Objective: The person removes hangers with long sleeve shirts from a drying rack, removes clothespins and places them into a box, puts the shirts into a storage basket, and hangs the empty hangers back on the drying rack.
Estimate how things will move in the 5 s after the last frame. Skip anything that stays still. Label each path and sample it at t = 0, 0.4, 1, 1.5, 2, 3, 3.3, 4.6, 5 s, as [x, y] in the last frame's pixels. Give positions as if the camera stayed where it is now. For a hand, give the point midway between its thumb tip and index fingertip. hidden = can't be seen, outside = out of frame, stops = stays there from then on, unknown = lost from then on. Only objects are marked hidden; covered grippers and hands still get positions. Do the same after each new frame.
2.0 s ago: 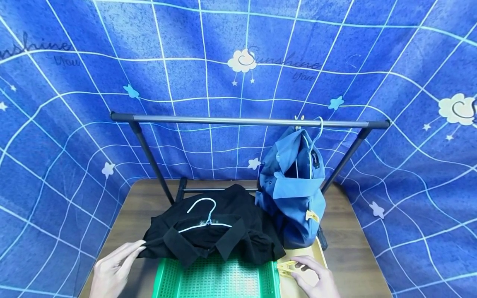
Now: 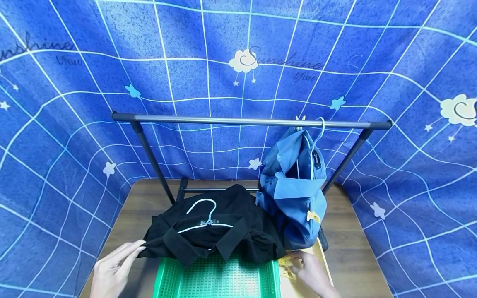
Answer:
light blue wire hanger: [208, 223] [208, 223] [207, 223] [208, 223] [207, 221] [207, 219] [208, 220] [196, 228] [196, 228]
left hand: [137, 246] [137, 246] [136, 246] [136, 246] [136, 246] [138, 246] [137, 248] [183, 235] [182, 237]
right hand: [284, 263] [286, 264] [287, 266] [285, 264] [257, 256] [249, 229] [251, 229] [245, 230] [246, 229]

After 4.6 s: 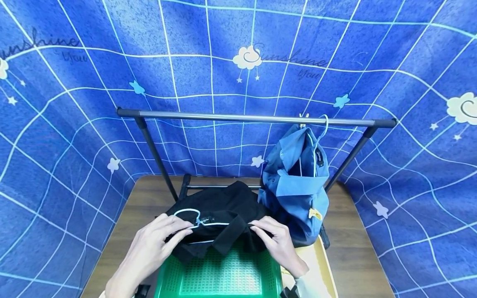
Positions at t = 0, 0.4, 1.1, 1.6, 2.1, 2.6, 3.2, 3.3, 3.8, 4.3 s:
light blue wire hanger: [199, 223] [199, 224] [193, 227] [190, 224] [186, 222] [185, 226] [182, 226] [181, 225] [176, 224] [174, 223]
left hand: [186, 230] [185, 232] [187, 231] [187, 228] [184, 226] [190, 227] [186, 228] [185, 227] [179, 225] [177, 225]
right hand: [247, 227] [248, 226] [252, 223] [251, 224] [252, 222] stops

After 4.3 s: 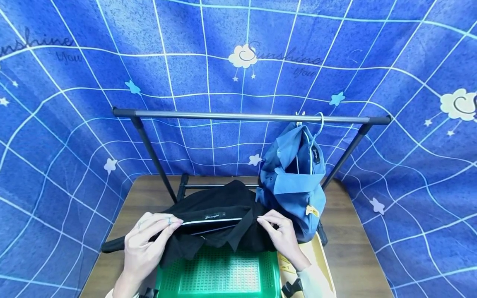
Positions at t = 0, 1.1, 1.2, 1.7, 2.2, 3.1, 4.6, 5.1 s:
black shirt: [213, 220] [211, 221] [211, 221] [210, 223] [204, 223] [207, 222] [211, 222] [211, 227]
light blue wire hanger: [171, 222] [168, 221] [167, 221] [164, 223] [140, 223] [146, 223] [151, 214] [155, 217]
left hand: [174, 224] [170, 223] [170, 224] [166, 225] [145, 221] [152, 224] [150, 213] [154, 216]
right hand: [252, 220] [243, 227] [244, 227] [246, 233] [257, 224] [258, 218] [255, 225] [247, 239]

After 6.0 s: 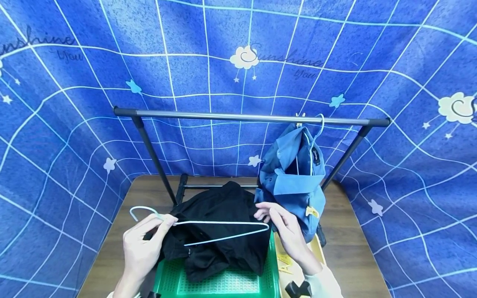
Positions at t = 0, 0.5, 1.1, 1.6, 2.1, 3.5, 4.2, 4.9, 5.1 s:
light blue wire hanger: [168, 222] [175, 222] [185, 224] [188, 225] [199, 223] [250, 189] [242, 165] [228, 147] [223, 143]
left hand: [169, 220] [175, 221] [182, 229] [175, 232] [174, 233] [183, 239] [180, 229] [157, 160] [160, 161]
right hand: [257, 209] [223, 228] [224, 227] [226, 227] [236, 227] [283, 217] [261, 202] [241, 184] [235, 179]

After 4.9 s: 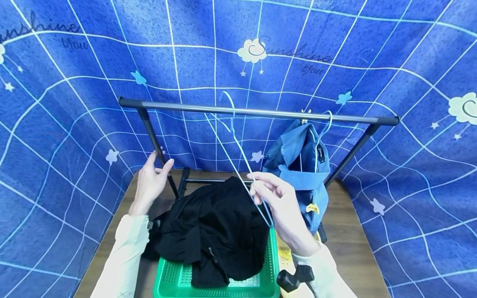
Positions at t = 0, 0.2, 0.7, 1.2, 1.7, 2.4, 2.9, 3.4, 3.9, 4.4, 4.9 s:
light blue wire hanger: [233, 142] [229, 138] [224, 148] stops
right hand: [246, 179] [240, 174] [235, 178] [228, 183] [229, 193] [254, 200] [292, 182] [316, 148] [306, 151] [307, 148] [310, 145]

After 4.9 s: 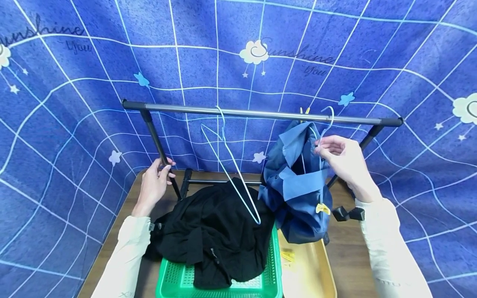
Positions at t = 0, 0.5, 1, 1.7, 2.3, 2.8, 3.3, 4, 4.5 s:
blue shirt: [296, 182] [301, 185] [305, 191] [308, 210] [305, 222] [298, 232] [283, 232] [268, 232] [266, 235]
light blue wire hanger: [320, 139] [324, 140] [328, 150] [328, 174] [318, 192] [302, 213] [284, 229] [267, 234] [260, 234]
yellow clothespin: [323, 209] [335, 215] [347, 231] [361, 253] [363, 266] hidden hidden hidden hidden
yellow clothespin: [304, 113] [300, 112] [295, 116] [280, 142] [266, 164] [246, 193] [230, 212] [215, 220] [209, 216]
left hand: [166, 162] [165, 162] [166, 163] [167, 163] [166, 163] [166, 163] [166, 163] [185, 202] [246, 234]
right hand: [312, 145] [315, 147] [318, 158] [319, 181] [315, 201] [297, 220] [280, 236] [264, 241] [260, 242]

